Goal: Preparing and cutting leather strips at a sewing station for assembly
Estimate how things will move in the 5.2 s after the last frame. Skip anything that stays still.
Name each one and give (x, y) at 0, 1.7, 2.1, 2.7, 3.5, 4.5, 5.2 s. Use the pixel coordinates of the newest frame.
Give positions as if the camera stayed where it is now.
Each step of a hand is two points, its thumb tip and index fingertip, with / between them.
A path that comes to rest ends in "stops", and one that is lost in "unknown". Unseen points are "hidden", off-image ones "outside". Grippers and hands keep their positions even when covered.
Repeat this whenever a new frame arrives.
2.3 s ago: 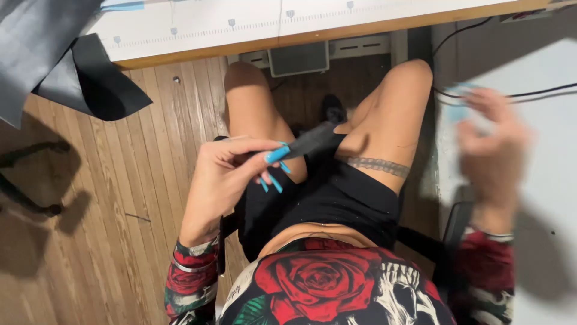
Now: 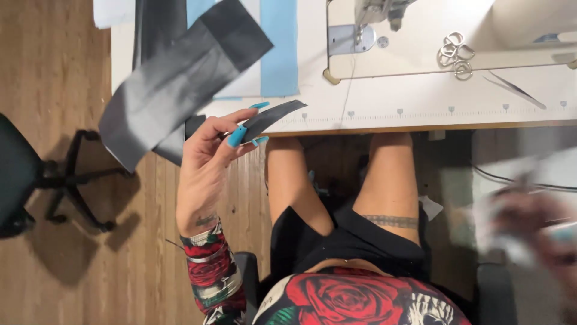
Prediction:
narrow black leather strip: (269, 117) (241, 249) (264, 261) (220, 269) (420, 94) (407, 72) (407, 72)
black-handled scissors: hidden (568, 53) (553, 52) (549, 50) stops
wide black leather piece: (185, 81) (185, 81) (185, 81) (185, 81) (181, 75) (91, 180) (177, 162)
left hand: (236, 133)/(242, 137) (232, 254)/(239, 254) (267, 262)/(277, 256) (230, 272)/(232, 270) (136, 112)/(79, 79) (99, 159)/(101, 156) (141, 168)/(133, 152)

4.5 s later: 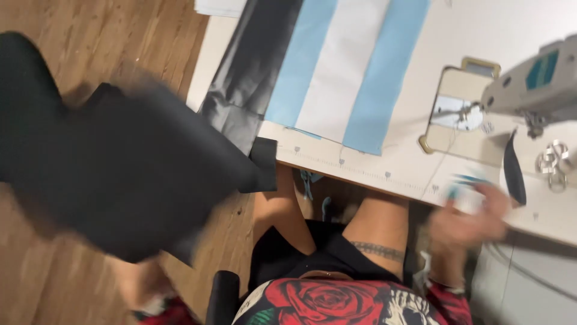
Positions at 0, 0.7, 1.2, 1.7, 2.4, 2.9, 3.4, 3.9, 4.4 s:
wide black leather piece: (153, 172) (265, 190) (436, 38) (433, 11) (431, 40) (410, 98) stops
blue, white and black panelled garment with eyelets: (302, 68) (302, 68) (302, 68) (292, 76) (283, 73) (315, 98) (335, 65) (318, 94) (324, 108)
left hand: (179, 160)/(179, 155) (242, 197)/(239, 179) (198, 177)/(183, 154) (201, 151)/(194, 150) (224, 114)/(202, 118) (286, 168)/(285, 161) (286, 66)/(271, 38) (281, 153)/(274, 145) (293, 152)/(268, 132)
right hand: (414, 206)/(433, 197) (315, 257)/(324, 170) (465, 36)/(463, 31) (450, 3)/outside (445, 40)/(453, 41) (328, 152)/(329, 149) (382, 63)/(394, 65) (338, 148)/(348, 144) (316, 202)/(323, 191)

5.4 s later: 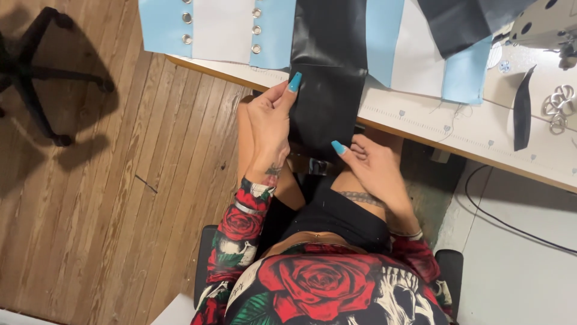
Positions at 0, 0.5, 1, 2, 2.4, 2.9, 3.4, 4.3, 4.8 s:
blue, white and black panelled garment with eyelets: (329, 54) (327, 51) (326, 44) (325, 31) stops
left hand: (297, 87)/(296, 81) (297, 83)/(302, 89) (284, 110)/(283, 104) (296, 77)/(276, 44) (296, 77)/(277, 48) stops
right hand: (337, 146)/(343, 150) (344, 99)/(342, 65) (345, 96)/(338, 67) (353, 80)/(381, 57) (351, 79)/(380, 58) (351, 81)/(380, 60) stops

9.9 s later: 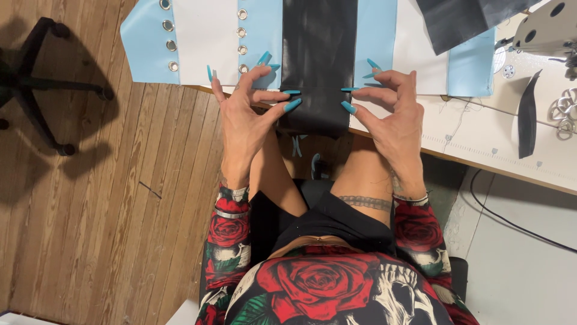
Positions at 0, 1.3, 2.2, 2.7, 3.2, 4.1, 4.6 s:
narrow black leather strip: (527, 115) (527, 115) (527, 115) (527, 115) (527, 115) (488, 217) (456, 175)
blue, white and black panelled garment with eyelets: (318, 53) (318, 53) (325, 25) (333, 26) stops
left hand: (296, 104)/(272, 72) (295, 105)/(271, 73) (312, 51)/(318, 11) (289, 99)/(283, 73) (422, 179)/(437, 162) (543, 248)/(546, 246) (518, 203)/(521, 191)
right hand: (345, 102)/(375, 77) (346, 102)/(374, 79) (356, 74)/(367, 34) outside (559, 165)/outside outside outside

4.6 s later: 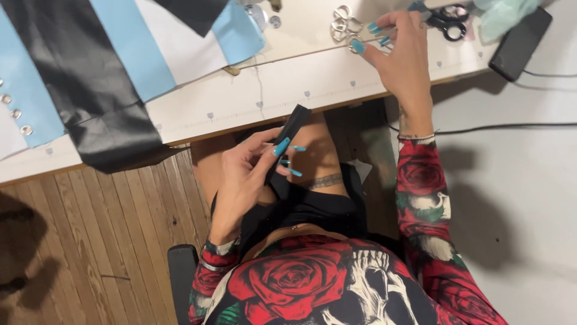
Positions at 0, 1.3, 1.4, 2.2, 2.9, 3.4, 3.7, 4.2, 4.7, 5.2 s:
narrow black leather strip: (287, 135) (267, 109) (269, 110) (286, 123) (274, 140) (274, 139) (273, 139) (273, 133) (264, 128) (261, 127)
metal D-ring: (356, 47) hidden hidden (299, 98) (282, 115) (284, 121) (282, 121) (279, 114) (317, 71) (339, 65)
left hand: (279, 146)/(288, 132) (256, 117)/(258, 96) (259, 118)/(261, 95) (267, 133)/(278, 115) (261, 132)/(271, 114) (261, 134)/(266, 116) (261, 134)/(266, 120) (259, 135)/(260, 122) (249, 128)/(254, 120) (253, 120)/(258, 111)
right hand: (359, 48)/(378, 28) (331, 110)/(331, 92) (342, 112)/(336, 104) (301, 88)/(299, 77) (282, 105)/(281, 92) (281, 109)/(279, 94) (278, 111)/(278, 96) (279, 104)/(284, 85) (321, 66)/(327, 56) (367, 60)/(372, 46)

